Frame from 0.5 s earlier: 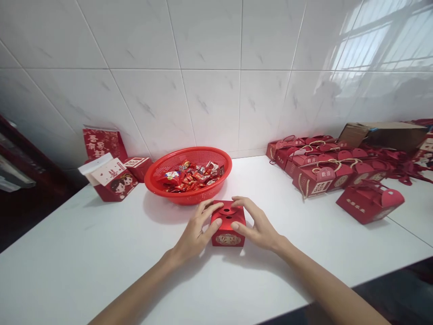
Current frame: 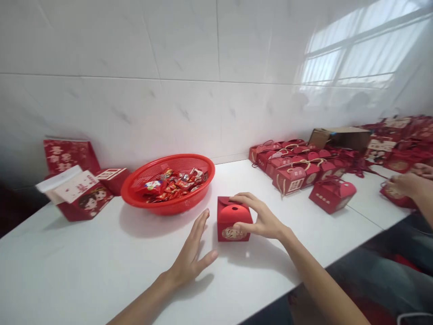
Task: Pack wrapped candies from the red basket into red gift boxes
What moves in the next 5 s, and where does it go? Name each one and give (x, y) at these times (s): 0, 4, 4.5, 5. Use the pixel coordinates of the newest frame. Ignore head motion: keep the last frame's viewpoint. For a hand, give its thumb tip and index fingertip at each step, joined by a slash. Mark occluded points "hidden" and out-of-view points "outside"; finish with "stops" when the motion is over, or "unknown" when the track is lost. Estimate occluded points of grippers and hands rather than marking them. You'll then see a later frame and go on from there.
red gift box with round gold emblem: (233, 220) (311, 188) stops
cream and red cartoon couple gift box: (81, 196) (199, 226) stops
left hand: (214, 246)/(208, 211) (177, 186)/(183, 183) (184, 203)/(187, 192) (181, 196)/(188, 192)
right hand: (236, 227)/(231, 201) (208, 241)/(204, 222) unknown

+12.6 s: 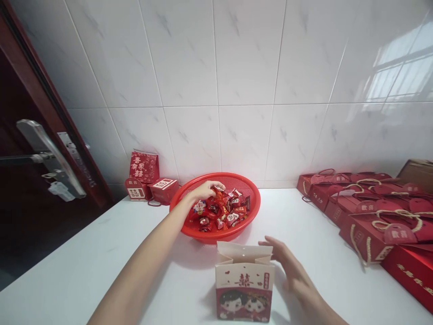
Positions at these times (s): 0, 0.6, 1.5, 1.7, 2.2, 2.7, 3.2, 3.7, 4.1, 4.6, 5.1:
red plastic candy basket: (215, 207) (215, 207) (218, 205) (220, 206) (229, 203) (235, 198) (238, 195) (239, 181) (242, 180) stops
handful of red wrapped candies: hidden hidden hidden hidden hidden hidden hidden hidden hidden (263, 198) (257, 219)
left hand: (214, 197)/(224, 191) (213, 195)/(228, 185) (229, 192)/(233, 179) (231, 186)/(233, 176) (239, 191)/(246, 184) (238, 183)/(244, 181) (241, 236)/(240, 233) (241, 217)/(235, 217) (241, 208)/(244, 210) (235, 195)/(240, 196) (242, 200)/(241, 199)

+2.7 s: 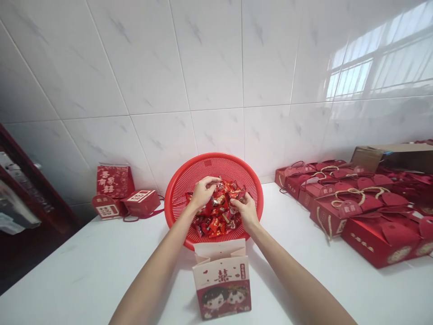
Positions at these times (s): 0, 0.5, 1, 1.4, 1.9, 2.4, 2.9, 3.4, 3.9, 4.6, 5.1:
red plastic candy basket: (214, 201) (218, 197) (219, 184) (221, 182) stops
handful of red wrapped candies: hidden hidden hidden hidden (242, 196) (237, 218) (236, 218) (235, 215) (239, 214) stops
left hand: (216, 186)/(222, 183) (223, 237)/(223, 234) (224, 218)/(219, 219) (223, 209)/(226, 212) (215, 198)/(220, 198) (221, 202)/(221, 201) (171, 187)/(171, 185) (225, 216)/(232, 213) (229, 212)/(234, 207) (224, 204)/(225, 199) (222, 205)/(224, 201)
right hand: (231, 199)/(236, 194) (229, 198)/(233, 195) (228, 189)/(232, 188) (230, 184)/(234, 184) (238, 194)/(241, 193) (234, 215)/(236, 213) (235, 212)/(236, 213) (238, 210)/(238, 207) (240, 207)/(240, 206) stops

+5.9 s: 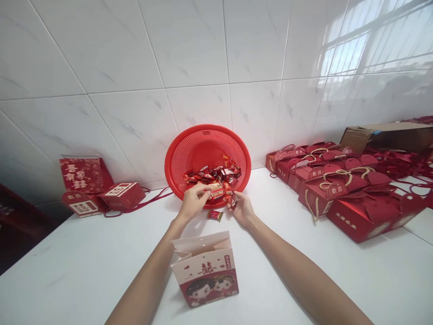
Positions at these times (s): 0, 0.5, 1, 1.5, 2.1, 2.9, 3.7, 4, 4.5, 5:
handful of red wrapped candies: (231, 200) (231, 201) (229, 201) (224, 201) (220, 204) (220, 207) (220, 208) (222, 208) (218, 211) (236, 174)
left hand: (211, 191)/(214, 190) (210, 218)/(218, 214) (213, 209)/(218, 207) (210, 198)/(214, 194) (217, 200)/(216, 198) (205, 191)/(207, 189) (202, 167)/(203, 171) (203, 188)/(200, 185) (204, 207)/(202, 207) (179, 245)/(181, 250)
right hand: (232, 192)/(227, 193) (234, 193)/(228, 191) (231, 196)/(227, 194) (225, 198)/(223, 192) (220, 204)/(219, 193) (218, 205)/(216, 198) (218, 206)/(216, 199) (219, 207)/(216, 199) (215, 207)/(215, 202) (231, 178)/(229, 167)

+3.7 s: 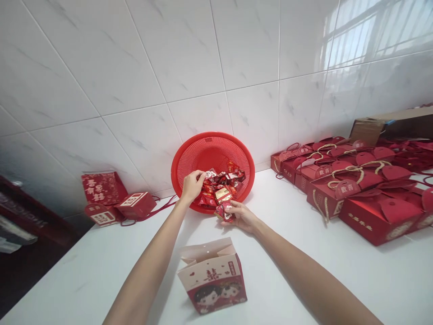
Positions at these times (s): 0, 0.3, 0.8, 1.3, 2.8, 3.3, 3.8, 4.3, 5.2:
cream and red cartoon couple gift box: (213, 279) (213, 279) (213, 279) (213, 279) (220, 278) (219, 280) (219, 278) (222, 282) (225, 299)
handful of red wrapped candies: (225, 213) (227, 213) (223, 216) (233, 180) (207, 246) (213, 252) hidden hidden hidden
left hand: (205, 173)/(207, 177) (206, 195)/(204, 191) (209, 213)/(208, 213) (182, 252)/(185, 257) (213, 276)/(217, 253) (214, 278)/(222, 243) (210, 259)/(217, 236) (206, 272)/(191, 226) (209, 272)/(208, 257)
right hand: (223, 211)/(221, 204) (224, 212)/(222, 205) (220, 212)/(220, 207) (229, 185)/(227, 174) (204, 263)/(204, 258) (213, 247)/(192, 257) (215, 250)/(200, 222) (227, 258)/(224, 230) (231, 255)/(223, 245)

